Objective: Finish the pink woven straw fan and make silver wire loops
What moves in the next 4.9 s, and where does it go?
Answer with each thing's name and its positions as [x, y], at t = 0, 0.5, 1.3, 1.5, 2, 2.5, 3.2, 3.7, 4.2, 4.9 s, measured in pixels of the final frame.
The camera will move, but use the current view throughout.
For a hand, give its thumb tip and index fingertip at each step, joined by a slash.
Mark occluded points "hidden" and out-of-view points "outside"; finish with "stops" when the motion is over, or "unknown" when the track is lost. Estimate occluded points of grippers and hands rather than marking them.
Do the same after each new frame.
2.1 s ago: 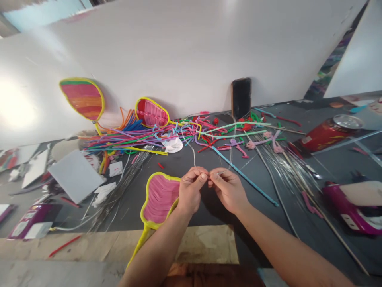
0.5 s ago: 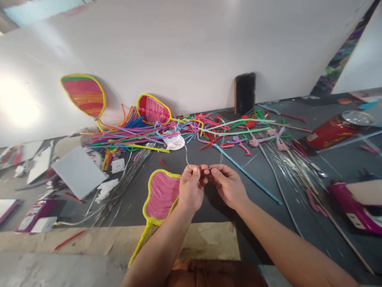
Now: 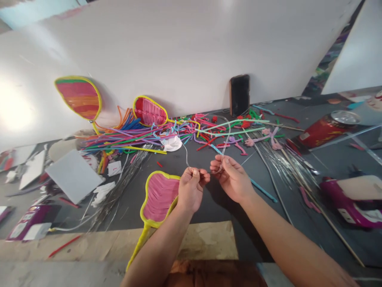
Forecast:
silver wire loop: [205, 145] [209, 147] [196, 142] [199, 143] [199, 143] [201, 143] [203, 144] [209, 146] [233, 166] [241, 175]
left hand: [201, 168]/[197, 174] [205, 170]/[201, 176] [197, 167]/[193, 173] [199, 168]/[195, 174] [199, 168]/[195, 174] [201, 168]/[197, 174] [202, 169]/[198, 175] [206, 171]/[201, 177] [220, 181]/[214, 185] [227, 186]/[220, 191]
right hand: [224, 159]/[219, 158] [231, 155]/[229, 155] [210, 172]/[208, 168] [209, 171]/[209, 172] [209, 171]/[209, 172] [218, 163]/[218, 160] [222, 161]/[221, 158] [230, 154]/[226, 153] [230, 150]/[223, 152] [227, 155]/[224, 156]

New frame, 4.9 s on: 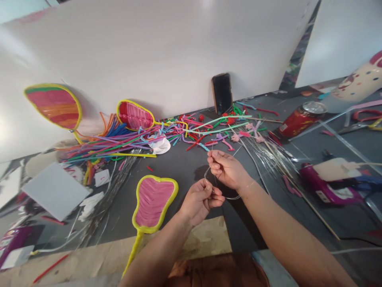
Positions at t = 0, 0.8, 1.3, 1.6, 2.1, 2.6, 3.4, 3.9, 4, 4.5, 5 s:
silver wire loop: [227, 171] [192, 142] [198, 146] [200, 147] [198, 146] [191, 144] [198, 148] [194, 148] [192, 148] [191, 145] [196, 146]
left hand: [215, 184]/[210, 189] [187, 169]/[183, 174] [192, 170]/[189, 176] [193, 171]/[190, 177] [194, 172]/[191, 178] [190, 170]/[187, 177] [195, 172]/[193, 179] [192, 171]/[190, 179] [192, 172]/[190, 178] [190, 171]/[188, 177] [193, 172]/[191, 178]
right hand: [213, 153]/[210, 154] [220, 151]/[219, 144] [223, 157]/[211, 156] [224, 156]/[215, 157] [218, 153]/[213, 156] [217, 152]/[208, 145] [219, 157]/[209, 151] [239, 147]/[234, 157] [243, 144]/[239, 157] [226, 151]/[222, 147] [217, 156]/[208, 152]

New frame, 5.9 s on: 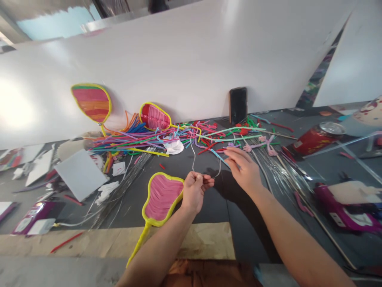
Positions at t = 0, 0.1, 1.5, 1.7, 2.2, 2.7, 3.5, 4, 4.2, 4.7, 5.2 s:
silver wire loop: [208, 148] [207, 148] [203, 146] [202, 147] [201, 147] [200, 145] [203, 146] [204, 148] [203, 147] [202, 147] [214, 151]
left hand: [204, 172]/[200, 178] [203, 172]/[199, 178] [201, 174]/[199, 178] [202, 175]/[200, 178] [201, 173]/[198, 178] [200, 171]/[196, 176] [202, 171]/[200, 174] [204, 172]/[202, 170] [206, 172]/[204, 172] [203, 171]/[199, 174] [211, 177]/[206, 181]
right hand: [230, 159]/[226, 155] [233, 157]/[232, 150] [211, 179]/[210, 178] [211, 179]/[210, 179] [210, 177]/[210, 180] [210, 174]/[209, 172] [212, 169]/[213, 174] [214, 169]/[215, 173] [212, 169]/[213, 174] [211, 172]/[210, 173] [237, 158]/[231, 151]

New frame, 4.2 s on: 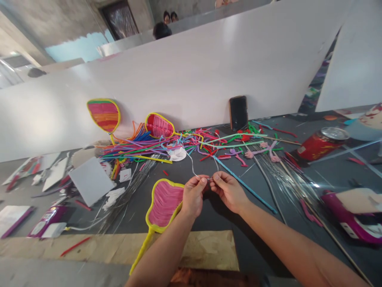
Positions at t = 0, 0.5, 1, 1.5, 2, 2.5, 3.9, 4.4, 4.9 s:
silver wire loop: [204, 154] [202, 154] [214, 158] [217, 159] [218, 160] [211, 157] [215, 159] [214, 158] [200, 154]
left hand: [207, 178]/[206, 178] [204, 177]/[200, 180] [211, 183]/[207, 188] [215, 185]/[209, 190] [216, 186]/[211, 191] [213, 184]/[207, 188] [216, 185]/[211, 190] [213, 183]/[208, 187] [202, 178]/[198, 181]
right hand: [213, 176]/[215, 180] [212, 178]/[211, 180] [237, 165]/[231, 157] [236, 167]/[227, 165] [236, 166]/[228, 164] [230, 165]/[224, 163] [226, 167]/[225, 171] [226, 166]/[223, 169] [211, 182]/[209, 184]

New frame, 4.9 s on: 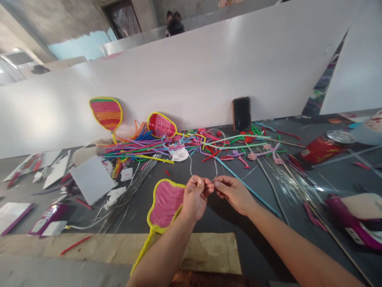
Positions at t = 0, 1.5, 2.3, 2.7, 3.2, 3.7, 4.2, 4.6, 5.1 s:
left hand: [205, 179]/[201, 182] [209, 180]/[208, 184] [213, 183]/[210, 182] [211, 182]/[209, 181] [209, 181]/[205, 184] [209, 181]/[205, 183] [211, 182]/[207, 185] stops
right hand: [214, 183]/[212, 185] [214, 181]/[214, 185] [217, 179]/[219, 184] [217, 179]/[219, 184] [215, 181]/[216, 184] [216, 183]/[215, 181] [216, 183]/[217, 183] [218, 178]/[219, 182] [218, 177]/[221, 180]

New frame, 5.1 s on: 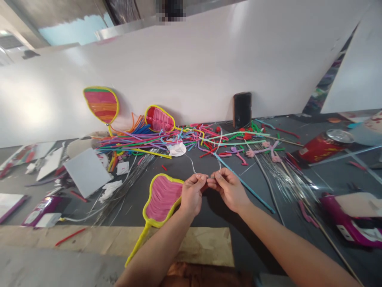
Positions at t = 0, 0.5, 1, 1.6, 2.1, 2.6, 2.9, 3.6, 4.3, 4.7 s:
pink woven fan with yellow rim and tassel: [162, 203] [162, 203] [161, 197] [132, 161] [154, 131] [157, 146] stops
silver wire loop: [204, 150] [217, 144] [216, 146] [217, 143] [215, 143] [220, 140] [222, 133] [190, 148] [187, 150] [189, 153]
left hand: [206, 177]/[205, 179] [209, 204]/[207, 194] [170, 207]/[171, 210] [125, 159]/[124, 159] [155, 137]/[153, 136] [199, 180]/[201, 177] [204, 182]/[207, 177] [191, 174]/[193, 178] [188, 171]/[188, 174] [190, 171]/[190, 174]
right hand: [215, 173]/[218, 176] [224, 173]/[227, 173] [224, 173]/[226, 173] [227, 169]/[228, 171] [227, 167]/[227, 170] [229, 165]/[231, 168] [227, 165]/[231, 167] [199, 175]/[203, 178] [205, 171]/[207, 170] [314, 107]/[322, 111]

